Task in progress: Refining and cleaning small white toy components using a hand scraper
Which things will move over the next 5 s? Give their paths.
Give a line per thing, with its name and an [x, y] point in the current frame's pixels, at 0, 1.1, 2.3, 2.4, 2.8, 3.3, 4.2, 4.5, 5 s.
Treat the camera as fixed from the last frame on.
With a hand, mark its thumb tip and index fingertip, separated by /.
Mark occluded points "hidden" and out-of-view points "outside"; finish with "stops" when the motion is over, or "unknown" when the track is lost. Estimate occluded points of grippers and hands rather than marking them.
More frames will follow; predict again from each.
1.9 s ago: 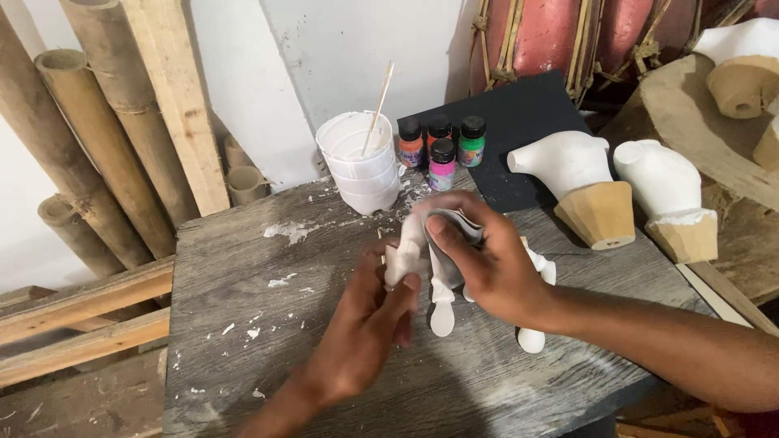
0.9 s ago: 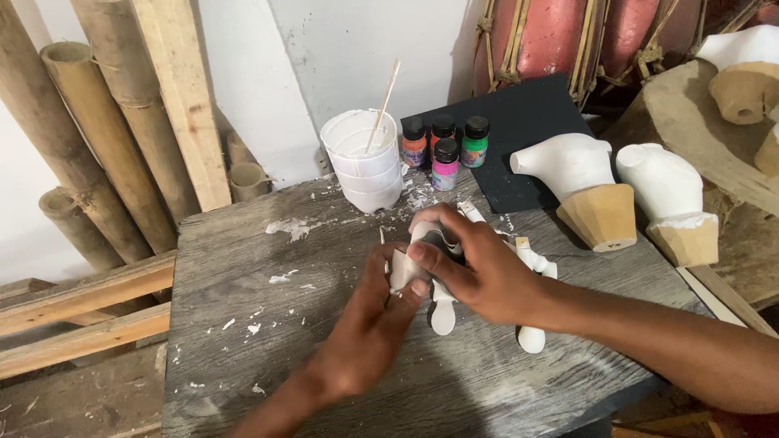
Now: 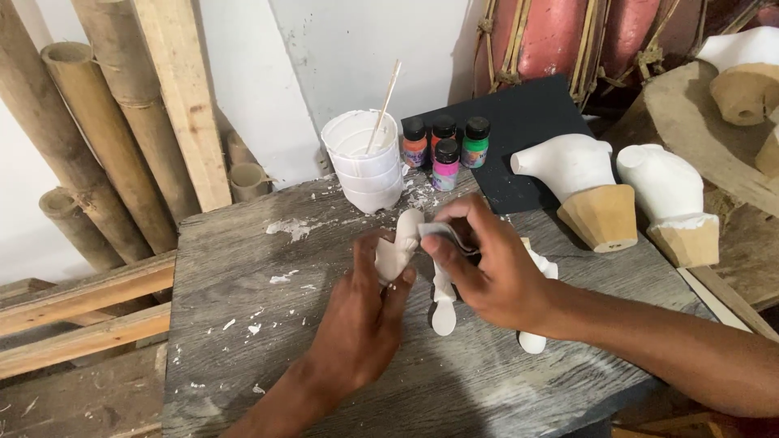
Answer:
folded gray sandpaper: [443, 236] [444, 261] stops
left hand: [407, 273]/[393, 242] [411, 286]/[398, 245] [393, 292]/[402, 274] [390, 294]/[394, 285] [390, 296]/[389, 284] [390, 293]/[393, 273] [398, 290]/[398, 287] [407, 291]/[397, 245] [413, 286]/[418, 270]
right hand: [431, 247]/[436, 231] [422, 274]/[437, 253] [425, 271]/[438, 256] [422, 266]/[440, 253] [423, 261]/[440, 249] [427, 270]/[437, 247] [422, 277]/[433, 258] [425, 271]/[436, 252] [420, 271]/[433, 251]

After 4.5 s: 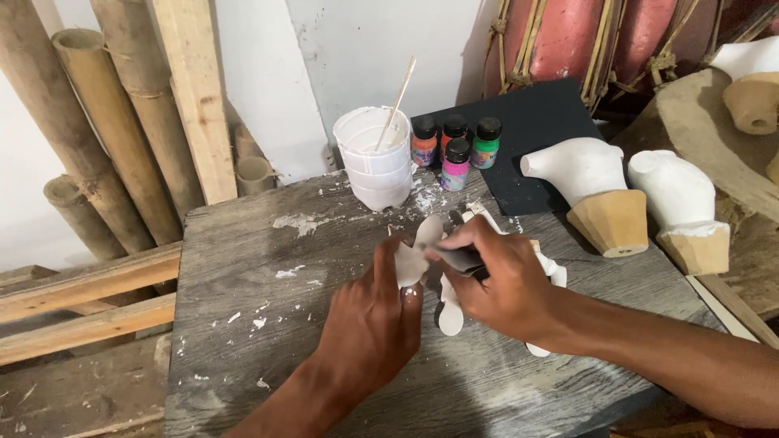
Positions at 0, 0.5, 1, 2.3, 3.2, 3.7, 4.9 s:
small white figurine part: [415, 254] [413, 255] [414, 257] [412, 254] [410, 247] [409, 245] [398, 242]
folded gray sandpaper: [456, 258] [454, 257] [454, 258] [449, 256] [446, 253] [447, 244] [436, 240]
left hand: [415, 286]/[407, 240] [423, 282]/[428, 266] [427, 272]/[421, 264] [422, 274]/[417, 266] [417, 271]/[415, 259] [414, 266]/[413, 253] [404, 257]/[404, 245]
right hand: [434, 267]/[447, 248] [429, 267]/[444, 247] [427, 265]/[448, 256] [425, 261]/[444, 250] [423, 257]/[441, 247] [423, 246]/[441, 243] [410, 245]/[427, 242]

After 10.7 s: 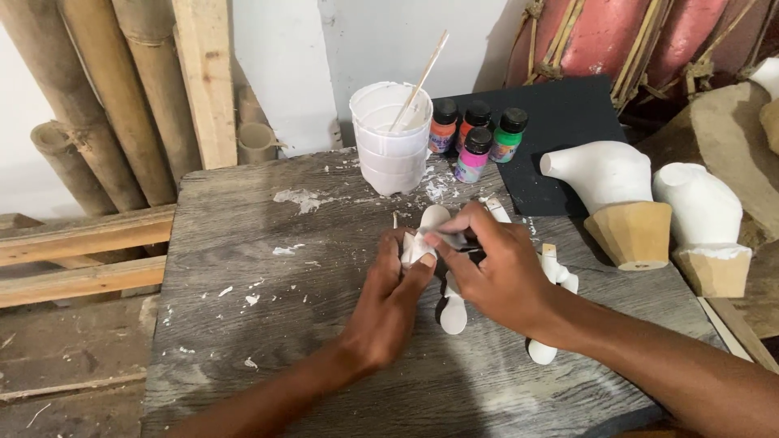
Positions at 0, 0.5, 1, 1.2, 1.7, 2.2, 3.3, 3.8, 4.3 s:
left hand: [422, 254]/[425, 251] [424, 254]/[430, 244] [427, 254]/[436, 243] [425, 253]/[428, 250] [421, 252]/[433, 238] [424, 249]/[432, 240] [430, 261]/[430, 238] stops
right hand: [432, 244]/[447, 238] [438, 238]/[451, 233] [435, 242]/[441, 239] [437, 239]/[443, 236] [433, 245]/[448, 238] [437, 237]/[454, 233] [427, 249]/[440, 257] [432, 237]/[454, 256] [432, 243]/[463, 258]

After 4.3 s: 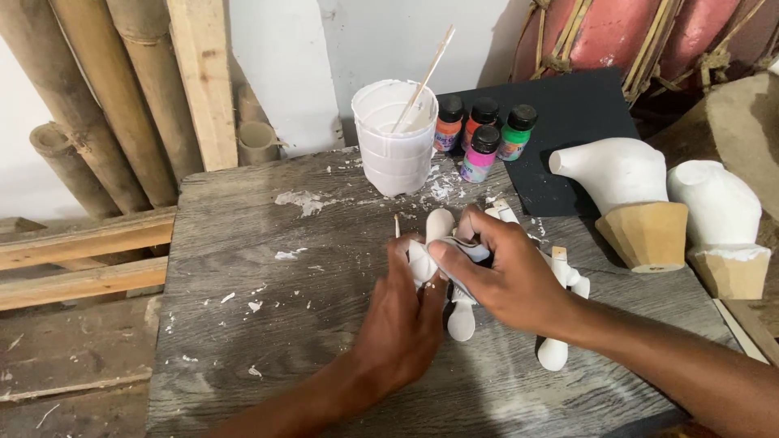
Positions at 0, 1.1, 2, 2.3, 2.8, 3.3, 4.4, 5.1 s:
folded gray sandpaper: [464, 253] [487, 235] [481, 243] [470, 266] [467, 260] [462, 263] [459, 272] [457, 270]
left hand: [436, 271]/[429, 245] [444, 266]/[426, 244] [412, 282]/[391, 245] [410, 311]/[418, 273] [414, 295]/[423, 278] [421, 279]/[436, 250] [414, 269]/[423, 268] [418, 267]/[427, 263]
right hand: [435, 247]/[467, 263] [460, 223]/[474, 246] [453, 235]/[473, 252] [439, 270]/[459, 279] [438, 259]/[459, 267] [433, 263]/[459, 266] [430, 270]/[462, 269] [428, 269]/[462, 268]

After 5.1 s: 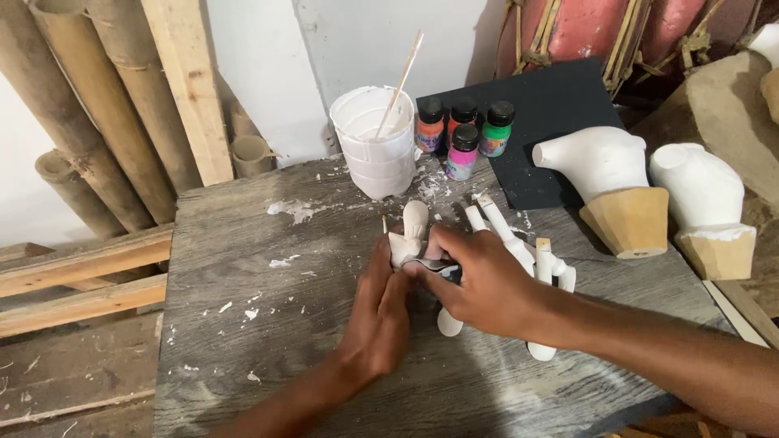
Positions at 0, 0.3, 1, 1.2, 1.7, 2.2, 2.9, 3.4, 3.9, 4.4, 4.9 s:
small white figurine part: [408, 240] [408, 238] [409, 240] [410, 239] [412, 241] [409, 244] [405, 240] [406, 244] [412, 244] [418, 248] [419, 251]
folded gray sandpaper: [439, 269] [437, 267] [440, 262] [436, 269] [441, 264] [444, 252] [452, 242] [446, 254] [442, 259] [441, 266] [443, 257]
left hand: [403, 269]/[412, 264] [399, 265]/[417, 252] [398, 269]/[415, 247] [401, 267]/[415, 273] [401, 277]/[420, 282] [401, 276]/[419, 245] [405, 267]/[404, 230] [401, 276]/[420, 257] [404, 294]/[413, 291] [407, 268]/[438, 254] [410, 279]/[424, 287]
right hand: [412, 269]/[444, 267] [411, 268]/[440, 263] [414, 264]/[435, 261] [414, 272]/[436, 269] [413, 267]/[435, 268] [423, 246]/[448, 253] [430, 235]/[459, 250] [416, 259]/[432, 267] [420, 263]/[442, 253] [430, 269]/[438, 252] [415, 262]/[442, 253]

